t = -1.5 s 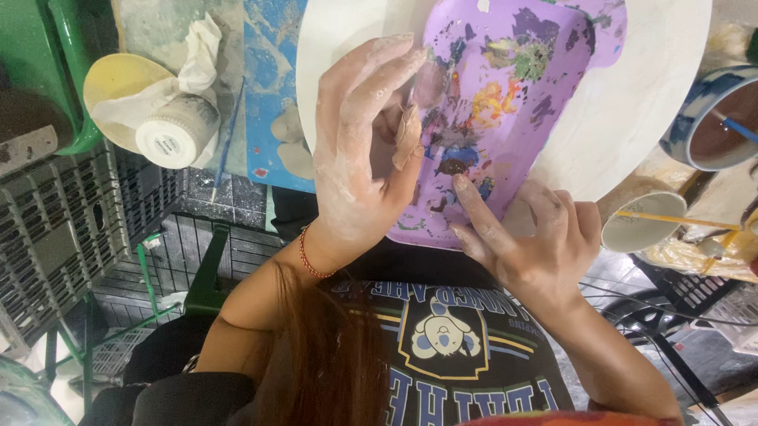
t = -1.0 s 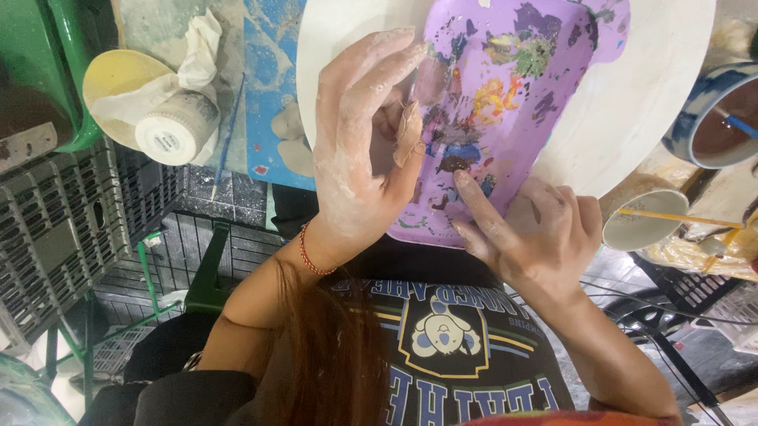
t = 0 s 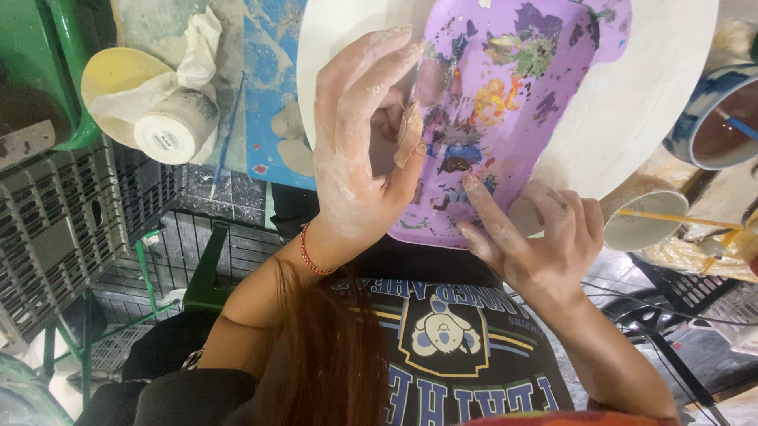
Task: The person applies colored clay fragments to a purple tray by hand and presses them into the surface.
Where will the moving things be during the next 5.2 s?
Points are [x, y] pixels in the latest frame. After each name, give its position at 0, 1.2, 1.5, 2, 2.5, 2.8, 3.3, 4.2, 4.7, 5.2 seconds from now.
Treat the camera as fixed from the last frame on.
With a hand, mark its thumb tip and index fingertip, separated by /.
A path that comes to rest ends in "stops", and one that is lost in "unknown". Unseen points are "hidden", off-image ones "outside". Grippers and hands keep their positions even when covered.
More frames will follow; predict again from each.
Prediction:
left hand: [404, 112]/[395, 74] [406, 114]/[391, 74] [408, 115]/[390, 77] [402, 118]/[387, 75] [401, 120]/[384, 73] [401, 120]/[383, 79] [402, 119]/[385, 78] [402, 125]/[386, 76] stops
right hand: [461, 221]/[468, 183] [463, 225]/[471, 185] [464, 223]/[472, 183] [465, 218]/[465, 180] [465, 219]/[473, 181] [468, 219]/[475, 184] [475, 215]/[473, 180] [472, 212]/[470, 177] [472, 220]/[471, 184] [467, 220]/[462, 183]

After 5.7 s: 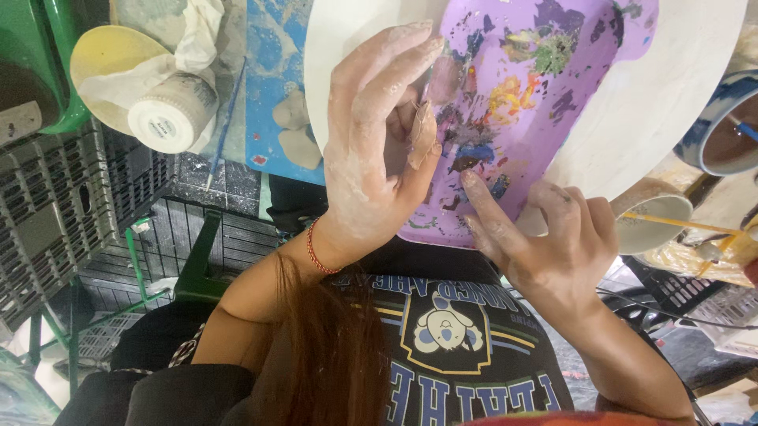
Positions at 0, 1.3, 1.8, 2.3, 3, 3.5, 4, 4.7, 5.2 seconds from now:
left hand: [410, 121]/[415, 75] [421, 115]/[427, 70] [419, 110]/[425, 58] [422, 120]/[435, 74] [418, 132]/[431, 83] [424, 131]/[422, 73] [418, 143]/[407, 72] stops
right hand: [474, 215]/[468, 179] [469, 217]/[466, 183] [465, 213]/[464, 172] [471, 215]/[463, 182] [473, 208]/[468, 179] [490, 206]/[492, 177] [482, 209]/[482, 171] [488, 205]/[484, 174] [489, 202]/[483, 172]

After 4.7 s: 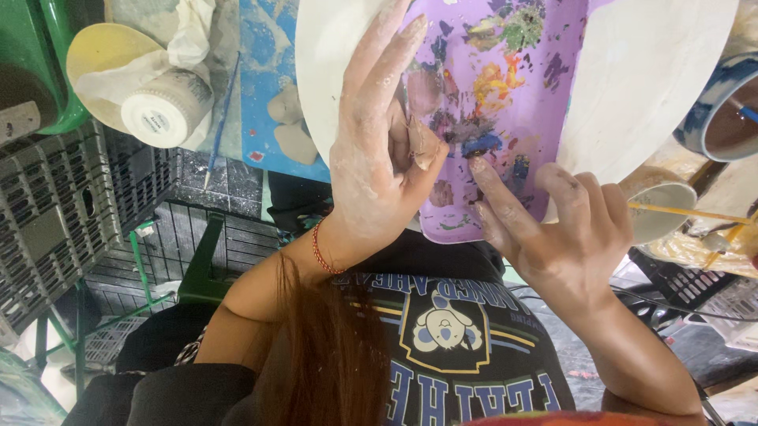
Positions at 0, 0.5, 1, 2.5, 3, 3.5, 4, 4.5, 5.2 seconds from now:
purple paint-stained plastic tray: [494, 102] [495, 103] [491, 101] [493, 99] [491, 118] stops
right hand: [486, 201]/[480, 170] [487, 198]/[479, 168] [487, 203]/[471, 175] [484, 201]/[480, 166] [472, 171]/[483, 155] [488, 157]/[507, 152] [476, 173]/[490, 164] [486, 167]/[499, 151] [475, 167]/[485, 157]

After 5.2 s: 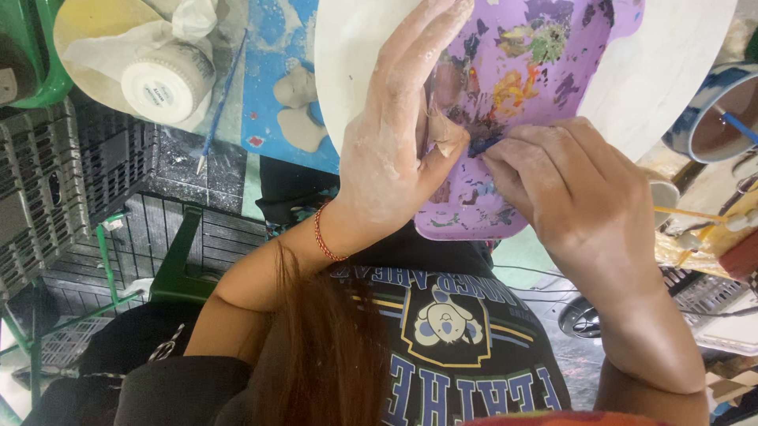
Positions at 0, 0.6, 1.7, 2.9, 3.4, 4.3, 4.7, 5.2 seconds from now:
purple paint-stained plastic tray: [508, 109] [509, 108] [508, 110] [509, 111] [508, 116] [489, 149] stops
left hand: [424, 136]/[430, 52] [424, 136]/[432, 56] [426, 137]/[429, 55] [430, 134]/[429, 54] [436, 139]/[434, 48] [434, 139]/[423, 20] [437, 142]/[415, 21] [441, 142]/[418, 21]
right hand: [491, 161]/[506, 151] [485, 159]/[501, 155] [502, 149]/[506, 143] [502, 160]/[510, 153] [521, 172]/[540, 165] [639, 94]/[639, 86] outside outside

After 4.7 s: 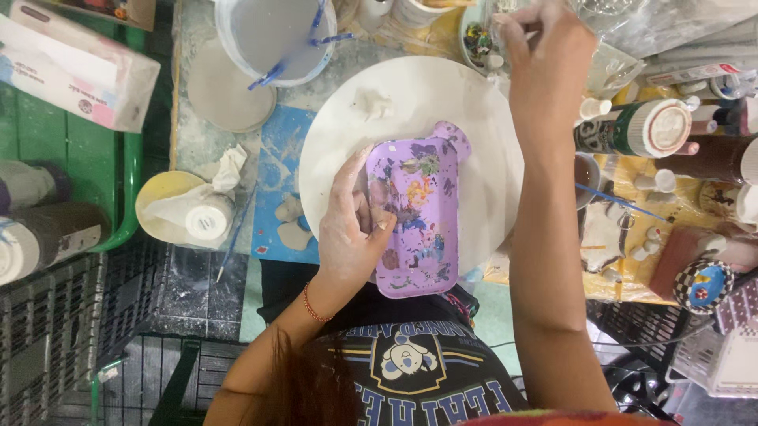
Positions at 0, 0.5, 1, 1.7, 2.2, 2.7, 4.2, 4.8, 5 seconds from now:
left hand: [385, 216]/[354, 151] [387, 216]/[356, 151] [374, 222]/[348, 162] [378, 229]/[365, 171] stops
right hand: [509, 27]/[513, 24] [501, 23]/[503, 15] [486, 122]/[476, 131] [422, 240]/[432, 200] [441, 247]/[430, 228] [436, 249]/[427, 224] [437, 247]/[427, 222] [437, 241]/[424, 216] [438, 240]/[425, 214]

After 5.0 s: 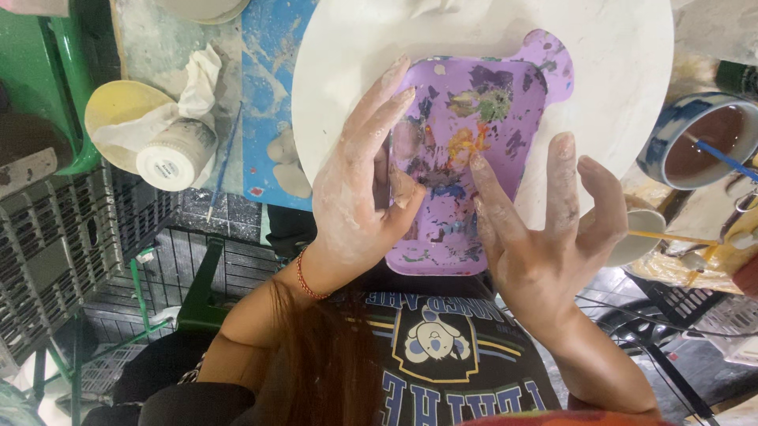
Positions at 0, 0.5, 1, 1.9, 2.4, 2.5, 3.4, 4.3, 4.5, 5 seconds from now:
left hand: [420, 176]/[399, 104] [419, 174]/[398, 102] [419, 173]/[399, 100] [416, 171]/[399, 101] [415, 172]/[397, 100] [415, 171]/[396, 100] [412, 171]/[393, 101] [394, 160]/[363, 93] [392, 169]/[359, 97] [389, 171]/[359, 98]
right hand: [489, 199]/[480, 165] [489, 192]/[479, 160] [493, 190]/[481, 159] [495, 195]/[480, 165] [492, 187]/[478, 154] [493, 184]/[478, 154] [485, 188]/[473, 153] [491, 171]/[523, 174] [481, 181]/[521, 173] [503, 182]/[554, 173]

